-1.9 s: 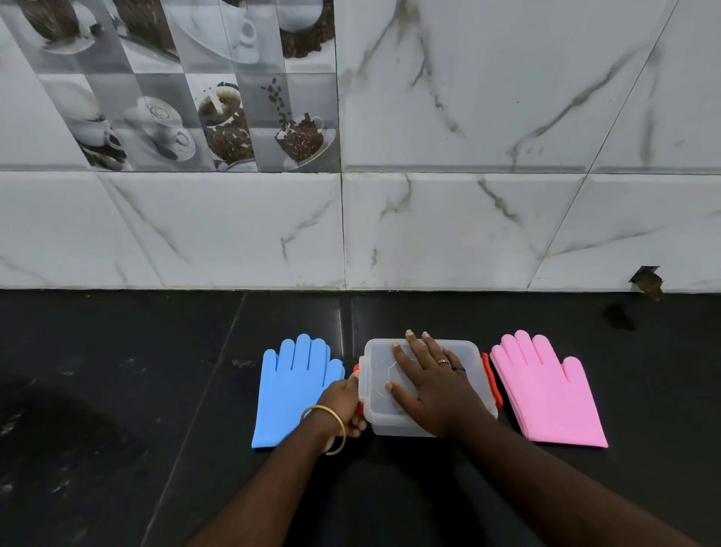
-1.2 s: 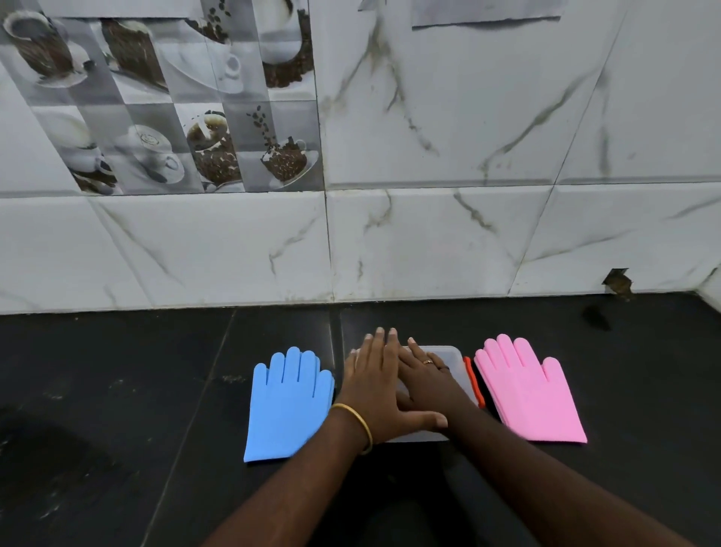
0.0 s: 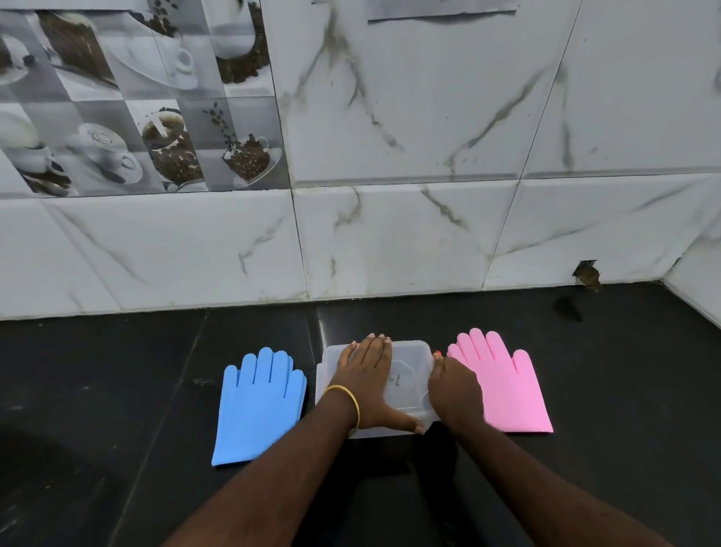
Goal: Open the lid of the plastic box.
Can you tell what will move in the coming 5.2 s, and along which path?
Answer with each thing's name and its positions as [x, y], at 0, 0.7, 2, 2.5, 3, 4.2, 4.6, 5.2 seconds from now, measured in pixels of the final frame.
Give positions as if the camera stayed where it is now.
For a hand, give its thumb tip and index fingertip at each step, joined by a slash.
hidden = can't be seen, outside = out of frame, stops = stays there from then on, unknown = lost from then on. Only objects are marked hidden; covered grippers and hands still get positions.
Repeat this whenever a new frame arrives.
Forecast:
clear plastic lid: [379, 385] [379, 385] [378, 384] [378, 384] [380, 385] [380, 259] [378, 298] [375, 327]
left hand: [420, 422]/[392, 337] [420, 423]/[394, 339] [326, 393]/[326, 389] [327, 393]/[327, 389] [328, 391]/[327, 389] [330, 303]/[344, 316] [319, 307]/[318, 305] [322, 313]/[331, 340]
right hand: [439, 355]/[433, 377] [426, 390]/[425, 393] [342, 438]/[312, 372] [342, 440]/[312, 374] [342, 439]/[314, 374] [372, 280]/[409, 193] [427, 286]/[425, 274] [418, 305]/[412, 323]

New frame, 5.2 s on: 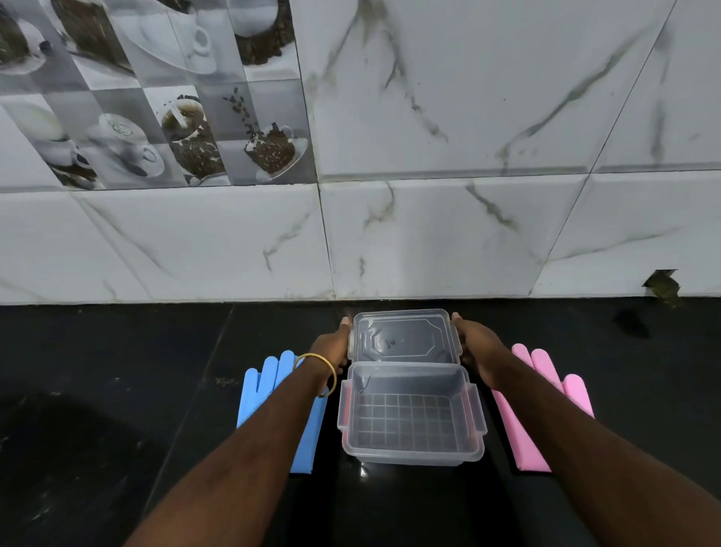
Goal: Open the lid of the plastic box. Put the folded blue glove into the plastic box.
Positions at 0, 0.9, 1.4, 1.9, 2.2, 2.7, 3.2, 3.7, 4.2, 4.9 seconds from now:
clear plastic lid: [404, 338] [404, 354] stops
blue rubber glove: [282, 413] [282, 413] [281, 415] [277, 414] [277, 404] [289, 312] [352, 319] [400, 368] [413, 394] [402, 402]
left hand: [347, 319]/[356, 348] [324, 324]/[314, 354] [263, 430]/[224, 422] [265, 440]/[246, 435] [258, 418]/[261, 410] [294, 333]/[292, 316] [357, 353]/[413, 351] [309, 344]/[394, 342] [387, 380]/[402, 380] [392, 406]/[410, 398]
right hand: [454, 317]/[446, 337] [428, 332]/[454, 322] [304, 357]/[314, 341] [253, 467]/[267, 464] [244, 486]/[251, 502] [298, 322]/[308, 310] [361, 314]/[360, 304] [426, 369]/[423, 349] [452, 390]/[463, 363] [444, 398]/[429, 389]

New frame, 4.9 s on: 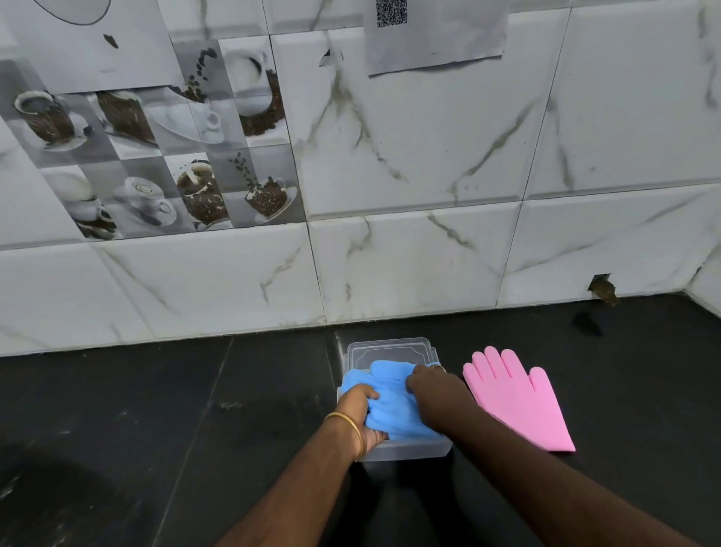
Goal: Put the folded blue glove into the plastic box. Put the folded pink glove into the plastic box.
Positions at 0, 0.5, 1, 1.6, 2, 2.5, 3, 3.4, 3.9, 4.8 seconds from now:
blue rubber glove: [391, 400] [393, 408] [391, 410] [402, 413] [402, 414] [399, 413] [401, 415] [404, 424] [402, 418] [402, 418]
left hand: [382, 401]/[398, 396] [383, 413]/[397, 412] [368, 391]/[357, 380] [387, 431]/[391, 394] [393, 426]/[393, 393] [387, 438]/[390, 397] [388, 437]/[390, 398] [385, 428]/[392, 408] [451, 395]/[445, 361] [519, 414]/[489, 395]
right hand: [427, 392]/[414, 388] [423, 399]/[414, 393] [424, 400]/[414, 399] [429, 409]/[412, 391] [427, 412]/[406, 388] [417, 404]/[401, 390] [417, 407]/[401, 392] [431, 421]/[407, 402] [460, 388]/[447, 345] [536, 406]/[549, 397]

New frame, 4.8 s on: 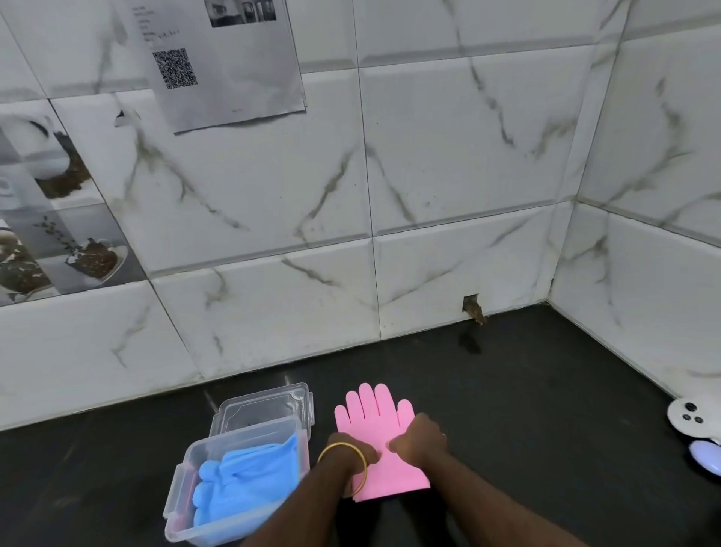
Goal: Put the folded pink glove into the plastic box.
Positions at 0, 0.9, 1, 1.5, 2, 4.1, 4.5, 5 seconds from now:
pink rubber glove: [380, 443] [376, 392] [364, 377] [244, 361] [198, 437] [254, 475] [252, 477] [248, 479]
left hand: [377, 456]/[355, 438] [378, 379]/[351, 391] [372, 360]/[331, 374] [216, 410]/[246, 404] [77, 437]/[174, 411] [237, 484]/[247, 450] [219, 526]/[251, 451] [227, 483]/[243, 468]
right hand: [393, 445]/[411, 431] [426, 393]/[420, 431] [415, 379]/[392, 424] [232, 354]/[254, 347] [219, 435]/[230, 421] [279, 467]/[254, 450] [269, 462]/[252, 450] [265, 485]/[249, 466]

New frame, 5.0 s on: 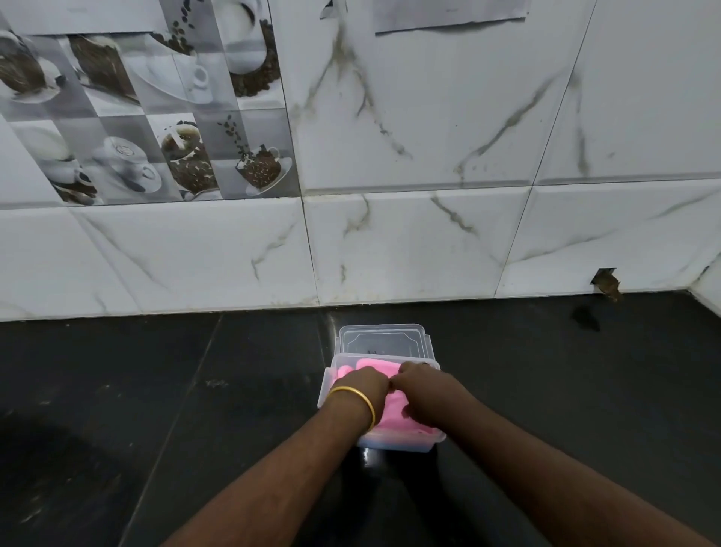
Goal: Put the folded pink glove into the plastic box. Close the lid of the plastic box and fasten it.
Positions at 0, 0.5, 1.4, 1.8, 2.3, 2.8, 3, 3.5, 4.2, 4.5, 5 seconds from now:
clear plastic lid: [383, 348] [383, 348] [383, 348] [383, 347] [380, 348] [386, 293] [383, 316] [388, 386] stops
left hand: [377, 400]/[384, 390] [373, 419]/[376, 392] [371, 416]/[370, 404] [350, 334]/[343, 341] [341, 334]/[339, 356] [329, 279]/[328, 293] [336, 323]/[326, 313] [332, 396]/[332, 375] [377, 383]/[351, 346] [385, 383]/[359, 347] [380, 383]/[361, 347]
right hand: [407, 409]/[388, 390] [413, 413]/[391, 404] [423, 402]/[392, 396] [412, 330]/[417, 322] [409, 345]/[426, 349] [453, 284]/[443, 284] [440, 301]/[447, 298] [437, 377]/[447, 365] [403, 376]/[419, 337] [392, 380]/[402, 343] [391, 381]/[401, 344]

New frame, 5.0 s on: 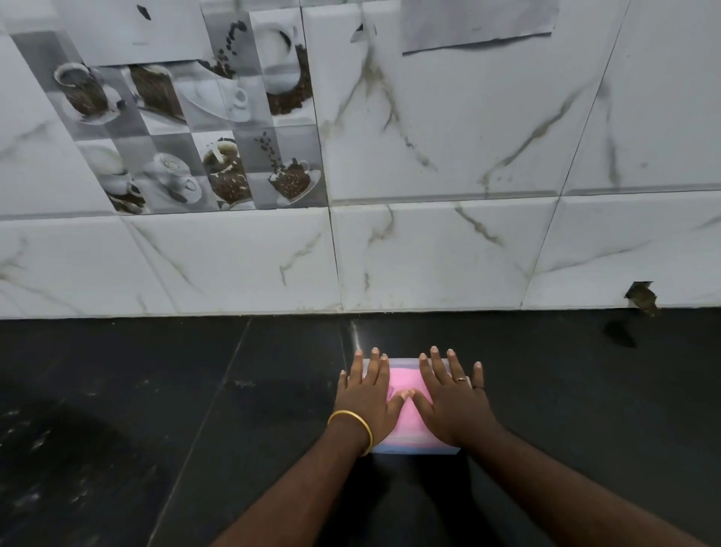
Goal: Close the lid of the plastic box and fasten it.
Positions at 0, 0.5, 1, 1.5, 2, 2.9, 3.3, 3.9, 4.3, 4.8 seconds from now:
left hand: [403, 391]/[384, 354] [359, 380]/[365, 399] [366, 388]/[355, 392] [359, 382]/[351, 377] [364, 385]/[349, 375] [437, 442]/[415, 358] [438, 439]/[415, 357] [438, 442]/[416, 361] [406, 444]/[355, 373] [384, 424]/[360, 396]
right hand: [414, 389]/[425, 354] [371, 389]/[375, 354] [371, 388]/[375, 354] [371, 388]/[376, 355] [372, 388]/[377, 355] [463, 384]/[450, 405] [455, 389]/[464, 402] [461, 384]/[464, 404] [434, 423]/[476, 386] [431, 422]/[463, 392]

